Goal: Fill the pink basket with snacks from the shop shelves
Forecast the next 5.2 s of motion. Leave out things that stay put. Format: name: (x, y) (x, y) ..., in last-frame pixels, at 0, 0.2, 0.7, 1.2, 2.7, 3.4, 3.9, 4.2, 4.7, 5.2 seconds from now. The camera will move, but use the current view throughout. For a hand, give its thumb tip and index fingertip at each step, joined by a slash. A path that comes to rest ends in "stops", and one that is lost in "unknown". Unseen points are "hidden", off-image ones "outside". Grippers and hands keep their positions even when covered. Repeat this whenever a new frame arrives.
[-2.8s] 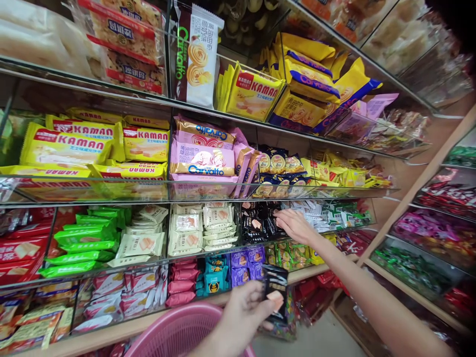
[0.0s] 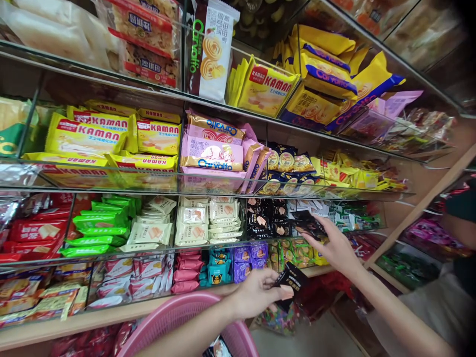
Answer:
black dry cake packet: (290, 285) (259, 311) (225, 350) (217, 338) (211, 335) (208, 335) outside outside (211, 352) (204, 331)
bunch of black cake packets: (309, 225) (295, 261) (244, 356) (223, 340) (214, 334) (211, 335) outside outside (212, 354) (205, 332)
left hand: (295, 291)/(283, 291) (266, 312)/(261, 312) (225, 311)/(239, 333) (222, 337)/(230, 318) (215, 338)/(206, 301) (204, 321)/(196, 287) outside/(219, 312) outside/(235, 339) outside/(213, 303) (200, 332)/(200, 281)
right hand: (306, 235)/(309, 215) (295, 276)/(289, 251) outside/(243, 353) (230, 333)/(221, 285) (222, 318)/(209, 311) (228, 310)/(211, 308) unknown

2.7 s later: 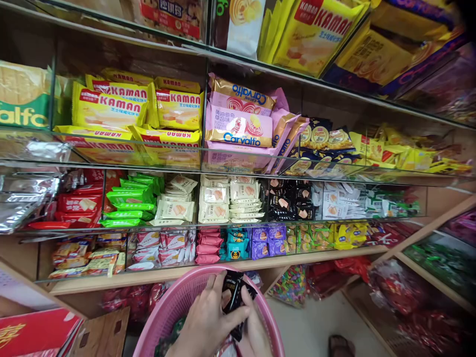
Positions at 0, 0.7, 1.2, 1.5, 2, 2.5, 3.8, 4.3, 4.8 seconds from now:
black dry cake packet: (234, 300) (233, 301) (243, 322) (246, 338) (237, 315) (229, 297) (248, 308) (252, 325) (251, 334)
bunch of black cake packets: (237, 300) (235, 300) (245, 323) (248, 338) (239, 317) (230, 298) (249, 311) (253, 327) (252, 335)
left hand: (240, 303)/(228, 272) (229, 289)/(219, 260) (231, 339)/(245, 283) (236, 356)/(261, 308) (225, 327)/(238, 275) (226, 298)/(223, 255) (239, 319)/(262, 287) (243, 319)/(273, 320) (252, 331)/(270, 328)

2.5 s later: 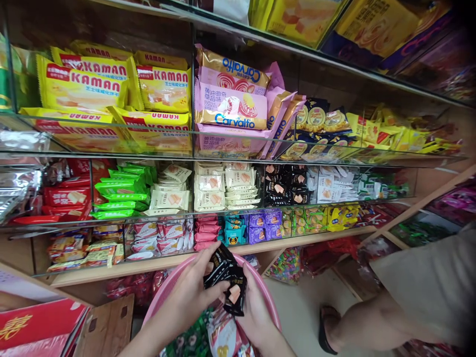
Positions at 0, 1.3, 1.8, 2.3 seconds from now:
black dry cake packet: (227, 279) (246, 288) (250, 302) (249, 310)
bunch of black cake packets: (228, 280) (246, 290) (250, 303) (250, 311)
left hand: (224, 280)/(220, 241) (238, 298)/(258, 268) (242, 297)/(269, 297) (250, 307)/(267, 303)
right hand: (244, 265)/(225, 266) (295, 283)/(291, 273) (280, 290)/(285, 281) (273, 291)/(279, 280)

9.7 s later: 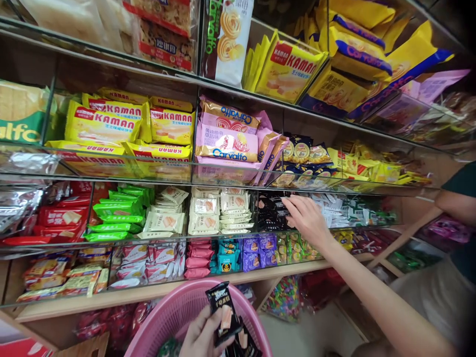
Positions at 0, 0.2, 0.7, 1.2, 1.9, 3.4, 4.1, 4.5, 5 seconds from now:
black dry cake packet: (223, 312) (219, 306) (219, 319) (222, 332) (227, 324) hidden hidden hidden hidden
bunch of black cake packets: (277, 215) (278, 221) (237, 331) (226, 335) (228, 324) (239, 340) (237, 342) (238, 342) outside
left hand: (219, 310)/(222, 302) (218, 305)/(220, 297) (210, 297)/(232, 299) (229, 335)/(232, 326) (245, 342)/(236, 318) unknown
right hand: (289, 214)/(282, 200) (290, 232)/(285, 212) (241, 333)/(230, 319) (218, 316)/(211, 298) (221, 344)/(236, 304) (245, 345)/(251, 306) (233, 355)/(248, 308) (238, 355)/(242, 316) (245, 323)/(237, 318)

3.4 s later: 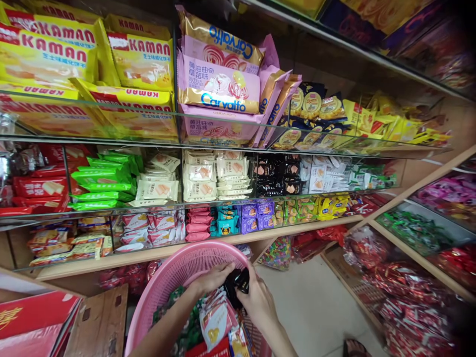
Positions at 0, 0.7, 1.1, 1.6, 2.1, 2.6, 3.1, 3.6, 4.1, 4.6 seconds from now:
bunch of black cake packets: (237, 286) (235, 287) (236, 288) (238, 299) (238, 300) (237, 301) (238, 298) stops
black dry cake packet: hidden hidden hidden hidden hidden hidden (245, 298) (262, 283) (253, 278) (251, 291)
right hand: (242, 289)/(248, 260) (232, 297)/(245, 262) (236, 296)/(240, 268) (243, 273)/(235, 270) (246, 276)/(234, 275) (242, 290)/(243, 273) (242, 300)/(248, 275) (257, 278)/(268, 259) (254, 275)/(252, 260) (256, 287)/(251, 283)

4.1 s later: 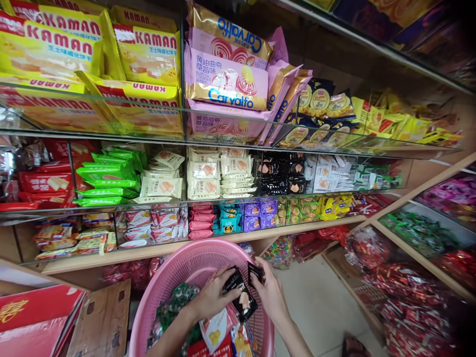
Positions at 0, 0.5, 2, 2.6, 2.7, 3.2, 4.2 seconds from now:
black dry cake packet: (256, 276) (253, 288) hidden (260, 295) (264, 288) (252, 288) (248, 289)
right hand: (257, 273)/(255, 259) (258, 285)/(253, 281) (262, 288)/(262, 294) (260, 286)/(258, 278) (265, 282)/(263, 275) (259, 283)/(254, 268) (256, 285)/(253, 265)

